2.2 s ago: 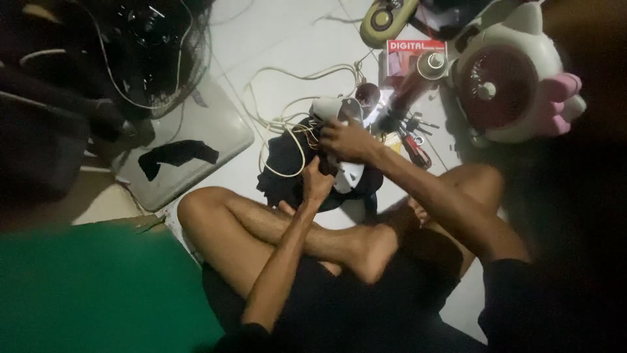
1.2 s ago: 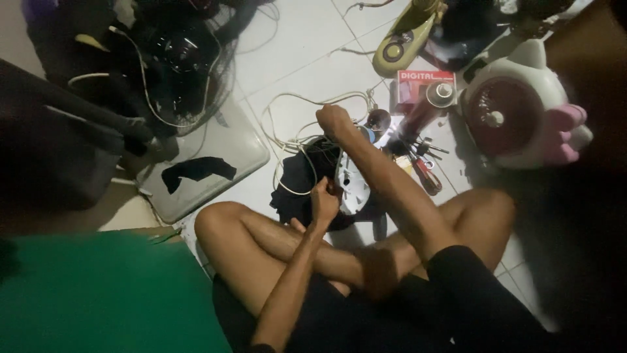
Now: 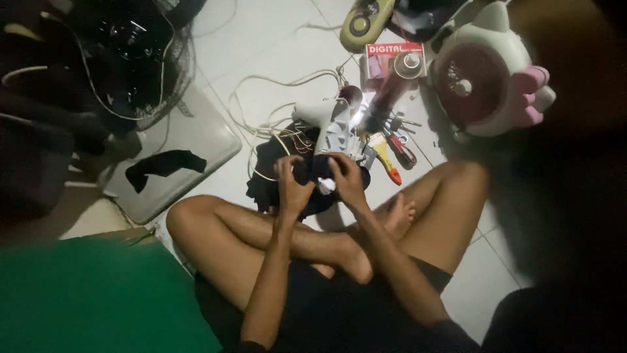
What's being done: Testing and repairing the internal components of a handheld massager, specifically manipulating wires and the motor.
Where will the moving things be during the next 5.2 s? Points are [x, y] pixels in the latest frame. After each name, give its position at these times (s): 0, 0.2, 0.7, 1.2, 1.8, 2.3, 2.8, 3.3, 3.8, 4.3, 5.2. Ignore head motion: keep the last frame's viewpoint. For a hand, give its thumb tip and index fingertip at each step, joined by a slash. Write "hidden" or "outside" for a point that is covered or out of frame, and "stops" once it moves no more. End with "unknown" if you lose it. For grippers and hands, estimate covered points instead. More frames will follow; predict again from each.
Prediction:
dark blue cloth: [315, 171] [336, 173] [342, 177] [364, 160] [345, 175] [343, 171] [353, 159] [341, 162] [350, 161] [345, 167] [339, 168]
left hand: [313, 179]/[301, 159] [333, 173]/[331, 158] [317, 135]/[304, 109] [321, 161]/[336, 146] [329, 149]/[333, 132] [336, 168]/[331, 166] [332, 164]/[326, 153] [346, 159]/[336, 139] [334, 163]/[345, 140] [332, 164]/[333, 140] [338, 166]/[318, 147]
right hand: [329, 160]/[324, 154] [342, 164]/[335, 160] [336, 179]/[333, 180] [363, 163]/[374, 148] [340, 180]/[336, 174] [349, 160]/[352, 156] [378, 145]/[374, 152] [330, 183]/[329, 169] [336, 177]/[338, 166] [349, 170]/[346, 154] [335, 175]/[332, 160]

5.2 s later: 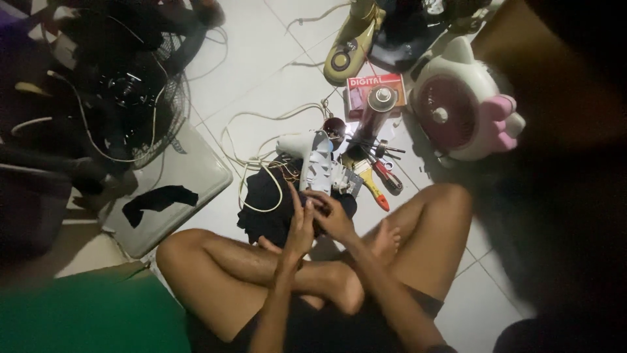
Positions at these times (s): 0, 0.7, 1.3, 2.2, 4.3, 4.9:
white plastic appliance housing: [317, 162] [317, 162] [317, 162] [310, 173] [284, 184] [292, 180]
dark blue cloth: [312, 204] [316, 203] [315, 209] [321, 203] [311, 205] [297, 201]
left hand: [309, 203]/[291, 184] [284, 200]/[282, 179] [292, 196]/[282, 175] [307, 137]/[306, 135] [280, 142]/[287, 135] [278, 142]/[286, 136]
right hand: [307, 211]/[305, 196] [324, 195]/[318, 190] [323, 196]/[324, 191] [317, 197]/[317, 193] [303, 225]/[300, 205] [293, 226]/[293, 206]

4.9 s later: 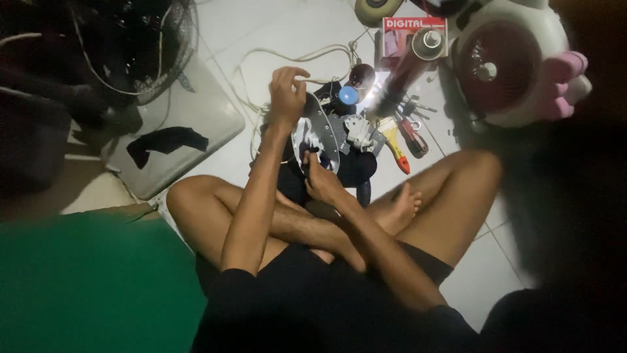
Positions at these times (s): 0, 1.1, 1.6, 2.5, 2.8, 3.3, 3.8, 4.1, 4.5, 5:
white plastic appliance housing: [312, 130] [309, 128] [311, 130] [325, 125] [326, 125] [321, 128] [322, 128] [319, 133] stops
dark blue cloth: [312, 155] [314, 142] [319, 151] [315, 130] [324, 145] [334, 139] [329, 114] [326, 130] [327, 128] [331, 133]
left hand: [297, 87]/[307, 80] [294, 83]/[301, 79] [306, 86]/[314, 85] [320, 82]/[327, 81] [320, 80]/[329, 79] [323, 80]/[330, 79] [325, 81]/[333, 77] stops
right hand: [307, 180]/[309, 159] [317, 158]/[317, 134] [326, 152]/[326, 141] [308, 145]/[317, 118] [322, 170]/[314, 134] [337, 150]/[341, 124] [322, 142]/[327, 108] [333, 157]/[333, 118] [337, 129]/[331, 96] [336, 141]/[335, 121]

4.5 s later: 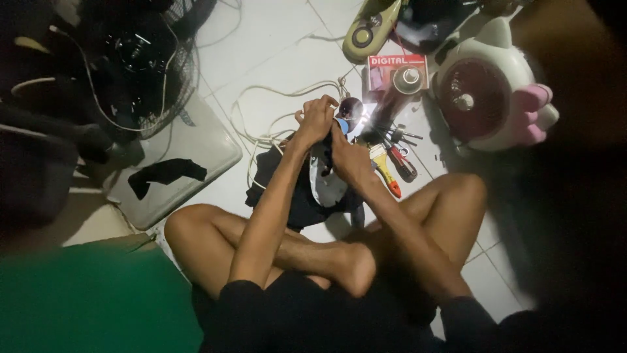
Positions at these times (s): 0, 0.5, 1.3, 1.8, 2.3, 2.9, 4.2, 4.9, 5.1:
dark blue cloth: [328, 149] [331, 154] [329, 149] [327, 143] [327, 148] [356, 145] [325, 159] [327, 179] [318, 162]
right hand: [337, 150]/[331, 121] [336, 162]/[335, 143] [337, 173]/[332, 138] [327, 161]/[326, 134] [330, 156]/[326, 139] [343, 144]/[350, 137] [337, 164]/[335, 150] [330, 176]/[330, 167] [319, 166]/[319, 151]

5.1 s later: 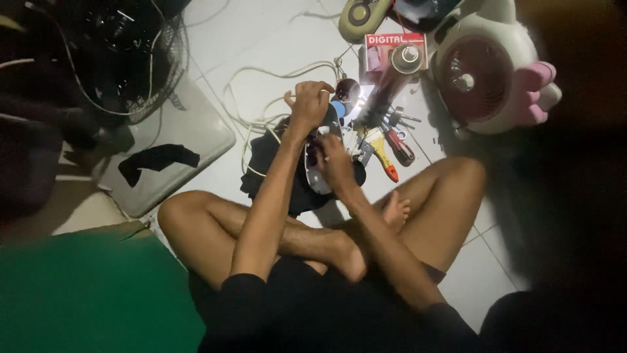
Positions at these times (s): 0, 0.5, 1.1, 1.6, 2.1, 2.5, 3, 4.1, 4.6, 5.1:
dark blue cloth: [315, 153] [321, 172] [330, 170] [336, 173] [333, 165] [327, 172] [310, 174] [319, 165] [307, 153] [315, 149]
right hand: [316, 157]/[315, 142] [323, 187]/[314, 183] [338, 170]/[338, 161] [331, 191]/[324, 184] [340, 190]/[338, 189] [321, 170]/[326, 161] [303, 179]/[306, 172] [319, 166]/[320, 160] [302, 161]/[302, 160] [315, 154]/[318, 149]

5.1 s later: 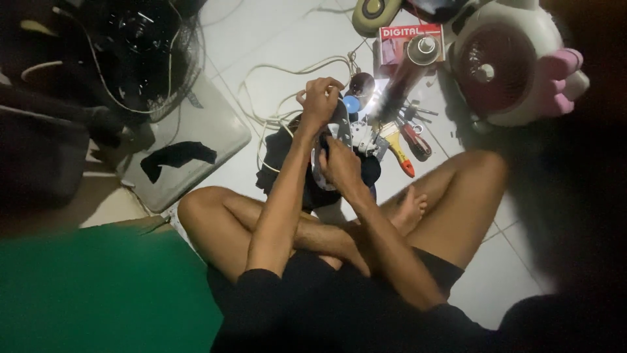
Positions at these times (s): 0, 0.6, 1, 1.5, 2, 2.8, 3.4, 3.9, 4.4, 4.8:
dark blue cloth: [324, 146] [326, 156] [334, 127] [339, 138] [339, 141] [340, 146] [351, 156] [342, 179] [331, 155] [328, 160]
right hand: [324, 151]/[327, 145] [334, 157]/[332, 148] [331, 146]/[330, 124] [347, 169]/[347, 146] [344, 170]/[342, 146] [347, 174]/[341, 155] [361, 176]/[359, 159] [347, 180]/[346, 181] [316, 173]/[328, 162] [323, 175]/[327, 165]

